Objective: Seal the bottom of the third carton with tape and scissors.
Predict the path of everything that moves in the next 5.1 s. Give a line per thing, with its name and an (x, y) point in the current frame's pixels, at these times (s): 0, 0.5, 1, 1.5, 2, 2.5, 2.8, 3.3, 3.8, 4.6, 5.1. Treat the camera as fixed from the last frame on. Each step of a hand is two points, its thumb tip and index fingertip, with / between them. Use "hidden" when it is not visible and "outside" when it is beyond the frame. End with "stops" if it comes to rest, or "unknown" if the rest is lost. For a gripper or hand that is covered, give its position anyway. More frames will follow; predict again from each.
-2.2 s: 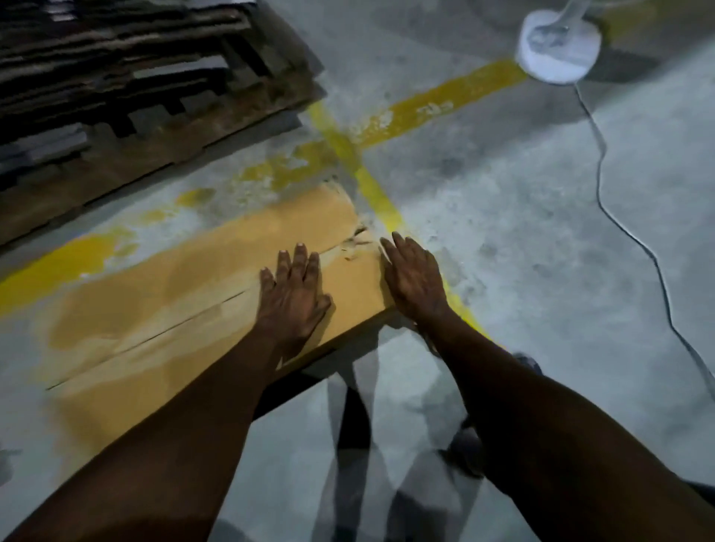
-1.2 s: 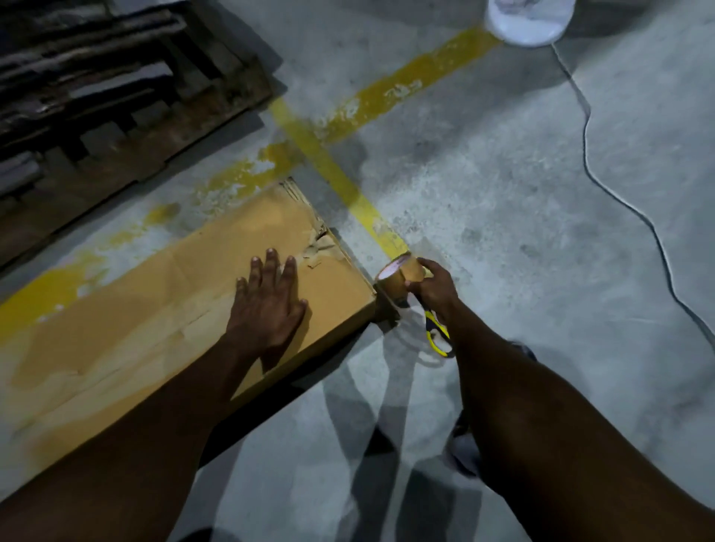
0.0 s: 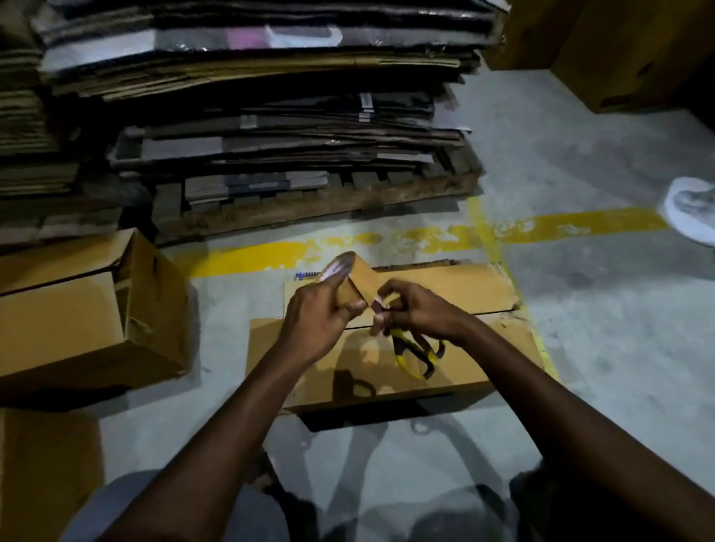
roll of brown packing tape: (351, 284) (355, 321) (355, 331) (329, 339) (315, 322) (327, 314) (318, 299) (331, 299) (336, 294) (295, 327) (308, 326)
yellow and black scissors: (411, 346) (399, 309) (402, 314) (409, 308) (405, 298) (403, 302) (387, 307) (381, 289) stops
left hand: (365, 303)/(358, 276) (369, 301)/(371, 281) (365, 311)/(375, 302) (343, 294)/(341, 306) (313, 272)/(313, 291) (305, 265)/(310, 286) (296, 255)/(288, 285) (303, 259)/(298, 289) (294, 273)/(301, 289) (264, 332)/(278, 346) (279, 336)/(282, 342)
right hand: (376, 323)/(377, 315) (390, 312)/(395, 317) (396, 317)/(404, 323) (400, 314)/(399, 300) (400, 297)/(403, 291) (393, 333)/(417, 306) (392, 320)/(391, 299) (388, 296)/(385, 280) (346, 340)/(345, 297) (304, 339)/(306, 311) (306, 333)/(314, 305)

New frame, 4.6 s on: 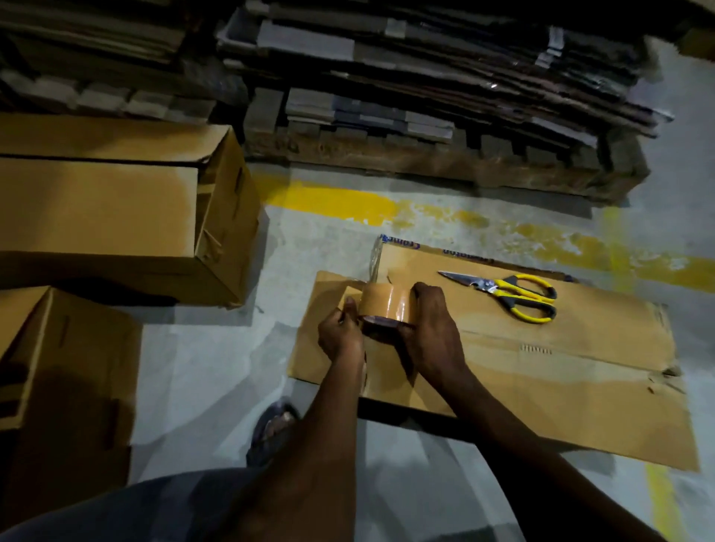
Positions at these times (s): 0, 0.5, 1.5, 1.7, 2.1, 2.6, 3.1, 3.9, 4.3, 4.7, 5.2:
long brown cardboard carton: (520, 358) (520, 358) (520, 358) (520, 358) (520, 358) (520, 358) (520, 358) (518, 359) (514, 356) (517, 356) (478, 343)
roll of brown packing tape: (389, 305) (412, 311) (419, 310) (413, 309) (567, 333) (615, 351) (606, 349) (646, 362) (632, 357) (690, 365) (613, 352)
left hand: (348, 297)/(359, 320) (361, 307)/(360, 313) (387, 324)/(372, 291) (397, 333)/(378, 293) (390, 330)/(377, 296) (439, 344)/(420, 305) (525, 375)/(508, 328) (568, 397)/(556, 345) (579, 400)/(571, 347) (580, 399)/(568, 348) (578, 390)/(564, 339)
right hand: (401, 325)/(411, 291) (413, 321)/(423, 286) (411, 320)/(423, 268) (416, 326)/(428, 276) (576, 346)/(580, 322) (607, 367)/(634, 322) (590, 365)/(629, 316) (637, 371)/(677, 336) (655, 378)/(672, 345) outside (635, 370)/(638, 349)

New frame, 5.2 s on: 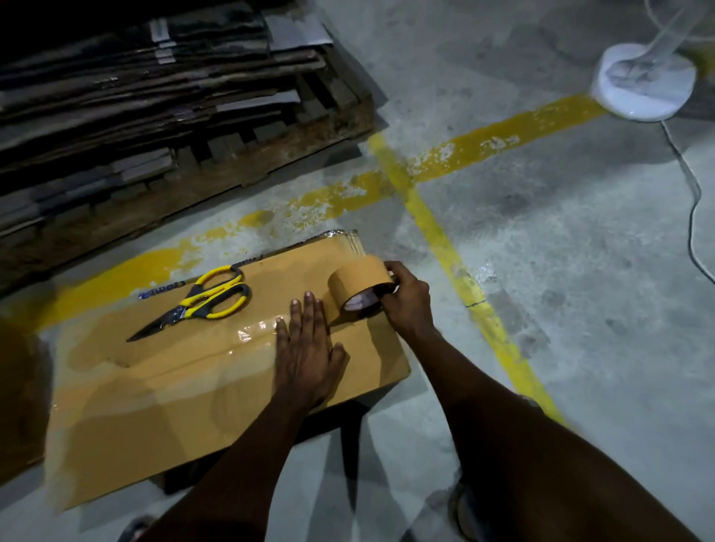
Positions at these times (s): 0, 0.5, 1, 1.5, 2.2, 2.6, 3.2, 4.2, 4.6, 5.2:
long brown cardboard carton: (223, 363) (219, 362) (219, 363) (220, 363) (220, 363) (220, 363) (220, 363) (223, 346) (226, 345) (221, 354)
roll of brown packing tape: (361, 285) (399, 284) (402, 290) (398, 291) (396, 293) (396, 293) (396, 291) (398, 290) (428, 289) (411, 301)
yellow and black scissors: (195, 304) (195, 304) (195, 304) (195, 304) (181, 313) (288, 327) (430, 249) (442, 280) (472, 271) (466, 293)
left hand: (337, 344)/(313, 302) (335, 347)/(309, 305) (343, 348)/(323, 303) (379, 346)/(360, 299) (139, 411)/(108, 381) (255, 365)/(251, 325) (356, 301)/(357, 273) (378, 294)/(376, 273) (385, 286)/(381, 266) (397, 261)/(408, 277)
right hand: (381, 291)/(379, 269) (427, 285)/(421, 254) (421, 299)/(422, 267) (430, 262)/(437, 239) (241, 330)/(228, 304) (302, 340)/(320, 318) (413, 275)/(439, 246) (429, 283)/(448, 271) (463, 276)/(479, 266) (429, 304)/(467, 287)

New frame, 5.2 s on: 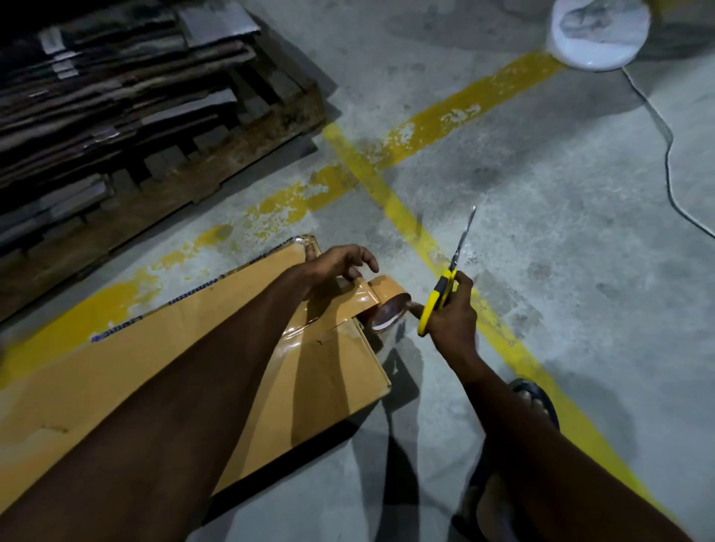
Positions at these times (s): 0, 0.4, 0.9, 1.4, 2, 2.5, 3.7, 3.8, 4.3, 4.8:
long brown cardboard carton: (190, 386) (190, 386) (190, 386) (190, 386) (190, 386) (190, 386) (190, 386) (190, 386) (212, 390) (266, 366)
roll of brown packing tape: (385, 303) (385, 301) (383, 301) (383, 302) (373, 276) (321, 237) (63, 385) (43, 394) outside (2, 461)
yellow and black scissors: (445, 284) (414, 359) (409, 391) (400, 359) (402, 363) (394, 305) (412, 308) stops
left hand: (362, 262)/(377, 277) (366, 252)/(380, 277) (367, 255)/(369, 283) (364, 248)/(388, 287) (366, 244)/(388, 280) (289, 204)/(324, 211) outside/(30, 353) outside outside (38, 423)/(64, 426)
right hand: (406, 302)/(445, 277) (388, 381)/(401, 353) (388, 415)/(394, 380) (383, 371)/(383, 353) (394, 374)/(392, 361) (381, 306)/(399, 301) (319, 329)/(340, 295) (322, 324)/(342, 296) (333, 314)/(353, 289) (373, 300)/(408, 272)

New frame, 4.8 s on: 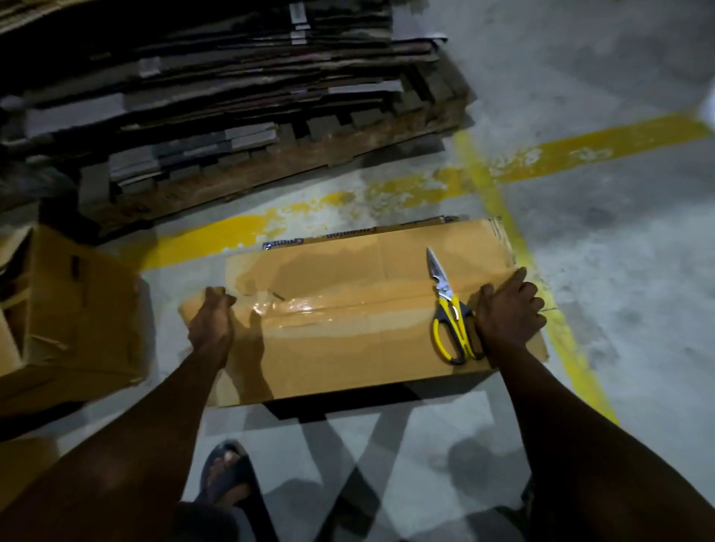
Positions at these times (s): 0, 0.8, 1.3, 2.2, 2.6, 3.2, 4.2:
long brown cardboard carton: (374, 315) (441, 304) stops
roll of brown packing tape: (199, 312) (272, 288) (269, 299) (293, 253) (286, 274) (283, 279) (284, 346)
left hand: (232, 293)/(238, 304) (261, 257)/(280, 258) (207, 326)/(193, 308) (279, 219)/(280, 217) (299, 231)/(301, 231) (302, 240)/(307, 226) (296, 246)/(294, 240)
right hand: (489, 289)/(526, 275) (325, 253)/(338, 238) (281, 290)/(280, 254) (283, 272)/(294, 259) (284, 270)/(288, 270) (283, 268)/(288, 282) (277, 340)/(278, 351)

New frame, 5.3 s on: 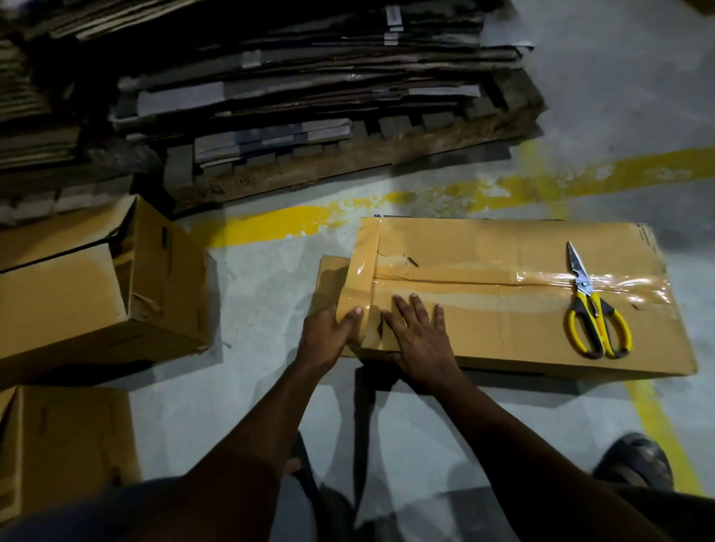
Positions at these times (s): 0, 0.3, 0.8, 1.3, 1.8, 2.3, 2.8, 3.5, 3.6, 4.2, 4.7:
roll of brown packing tape: (350, 321) (347, 321) (334, 368) (343, 380) (350, 379) (348, 384) (348, 397) (347, 411) stops
yellow and black scissors: (592, 306) (592, 306) (592, 306) (592, 306) (592, 306) (592, 306) (592, 306) (592, 306) (592, 306) (578, 310) (432, 367)
left hand: (360, 310)/(357, 310) (359, 339)/(345, 323) (337, 349)/(338, 355) (346, 353)/(347, 363) (354, 355)/(349, 365) (355, 360)/(340, 363) (358, 369)/(336, 356) (349, 378)/(338, 380) (347, 385)/(339, 380) (348, 384)/(357, 375) (345, 389)/(357, 371)
right hand: (385, 351)/(386, 304) (385, 353)/(386, 305) (386, 352)/(385, 305) (387, 353)/(386, 306) (385, 353)/(386, 305) (383, 369)/(360, 328) (378, 362)/(355, 326) (380, 366)/(357, 326) (392, 347)/(379, 310) (567, 333)/(585, 323) (442, 392)/(437, 361)

